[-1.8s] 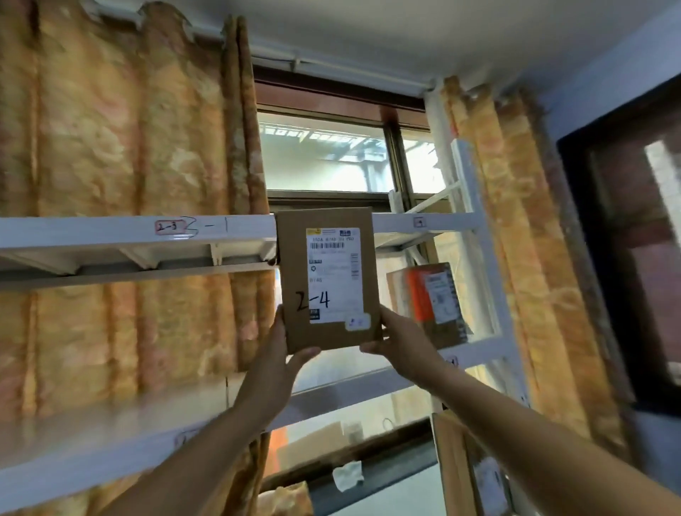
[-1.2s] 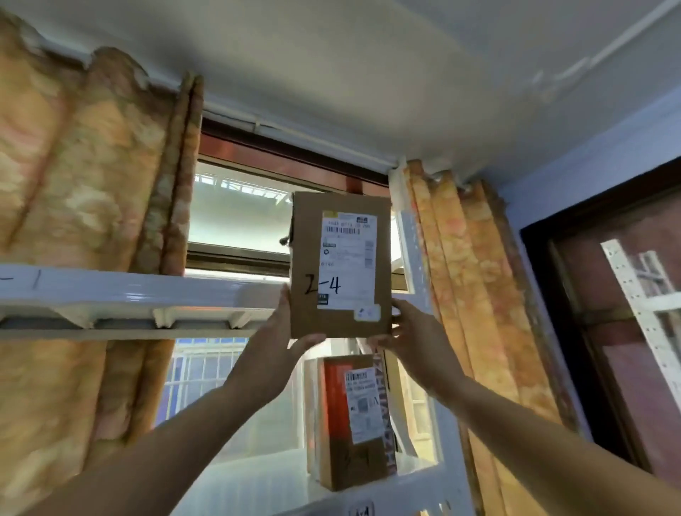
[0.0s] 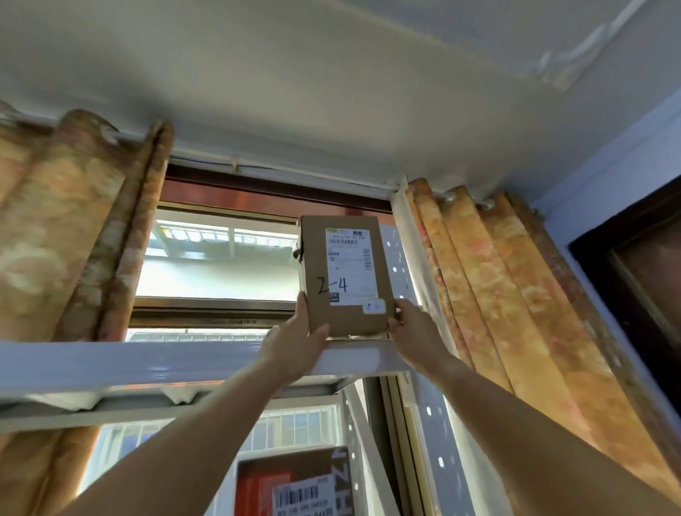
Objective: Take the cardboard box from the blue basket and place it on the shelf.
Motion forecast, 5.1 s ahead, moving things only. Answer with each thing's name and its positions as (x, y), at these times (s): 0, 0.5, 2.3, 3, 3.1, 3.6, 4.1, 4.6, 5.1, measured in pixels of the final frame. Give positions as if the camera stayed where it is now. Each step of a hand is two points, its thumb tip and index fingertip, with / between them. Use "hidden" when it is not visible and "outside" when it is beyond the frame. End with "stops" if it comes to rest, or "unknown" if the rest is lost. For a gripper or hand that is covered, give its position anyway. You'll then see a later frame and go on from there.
right hand: (396, 318)/(383, 310) (391, 328)/(399, 298) unknown

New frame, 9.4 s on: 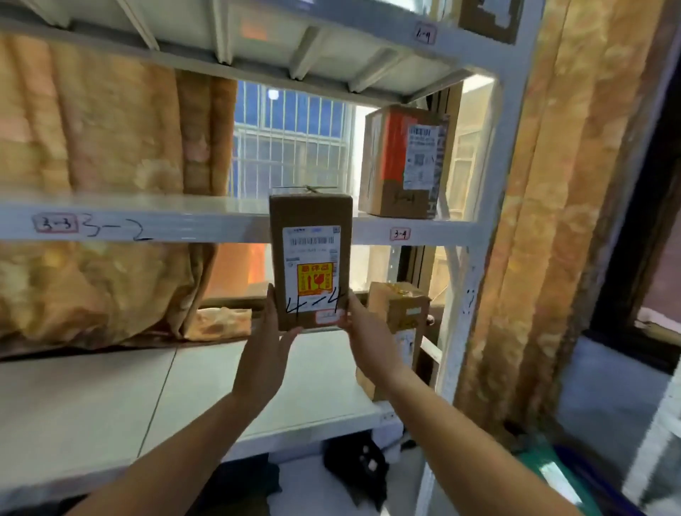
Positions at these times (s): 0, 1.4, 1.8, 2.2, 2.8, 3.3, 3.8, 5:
cardboard box with yellow fragile sticker marked 4-4: (311, 259) (348, 361) (353, 363) (353, 363) hidden hidden hidden hidden
left hand: (302, 326)/(277, 280) (332, 408)/(324, 382) (337, 421)/(316, 394) (324, 421)/(300, 380) outside unknown
right hand: (337, 311)/(332, 287) (358, 401)/(358, 390) (368, 423)/(367, 400) (375, 417)/(356, 397) (165, 283)/(146, 239) unknown

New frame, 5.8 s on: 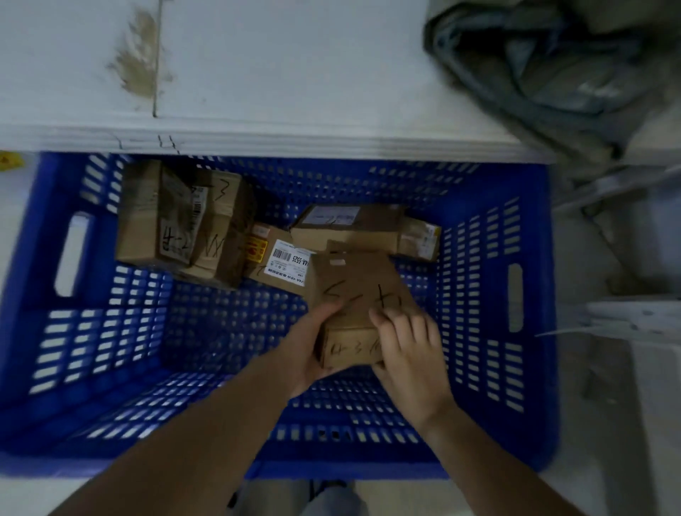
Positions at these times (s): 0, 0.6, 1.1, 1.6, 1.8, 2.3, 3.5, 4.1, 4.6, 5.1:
cardboard box marked 4-3: (356, 306) (409, 325) hidden hidden hidden hidden hidden hidden hidden hidden
left hand: (351, 301)/(351, 313) outside/(284, 296) unknown
right hand: (368, 372)/(373, 314) (483, 463)/(480, 365) unknown

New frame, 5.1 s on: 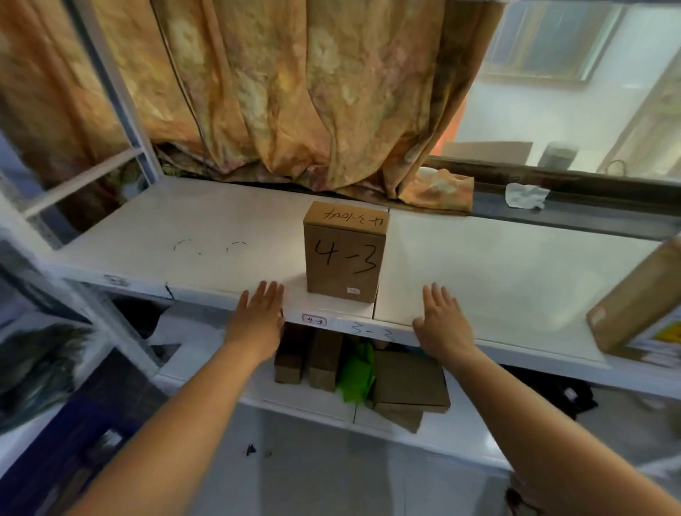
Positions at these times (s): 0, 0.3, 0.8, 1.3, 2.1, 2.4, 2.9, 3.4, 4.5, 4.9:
flat cardboard box with 12V4A label marked 4-4: (54, 498) (54, 498) (54, 498) (54, 498) (54, 498) (54, 498) (54, 498) (38, 507) outside hidden
left hand: (280, 310)/(276, 278) (221, 263)/(210, 220) outside unknown
right hand: (421, 313)/(429, 280) (438, 251)/(440, 202) (142, 286)/(124, 208) outside outside outside/(26, 508) (59, 486)/(87, 488) (46, 493)/(60, 492) outside unknown

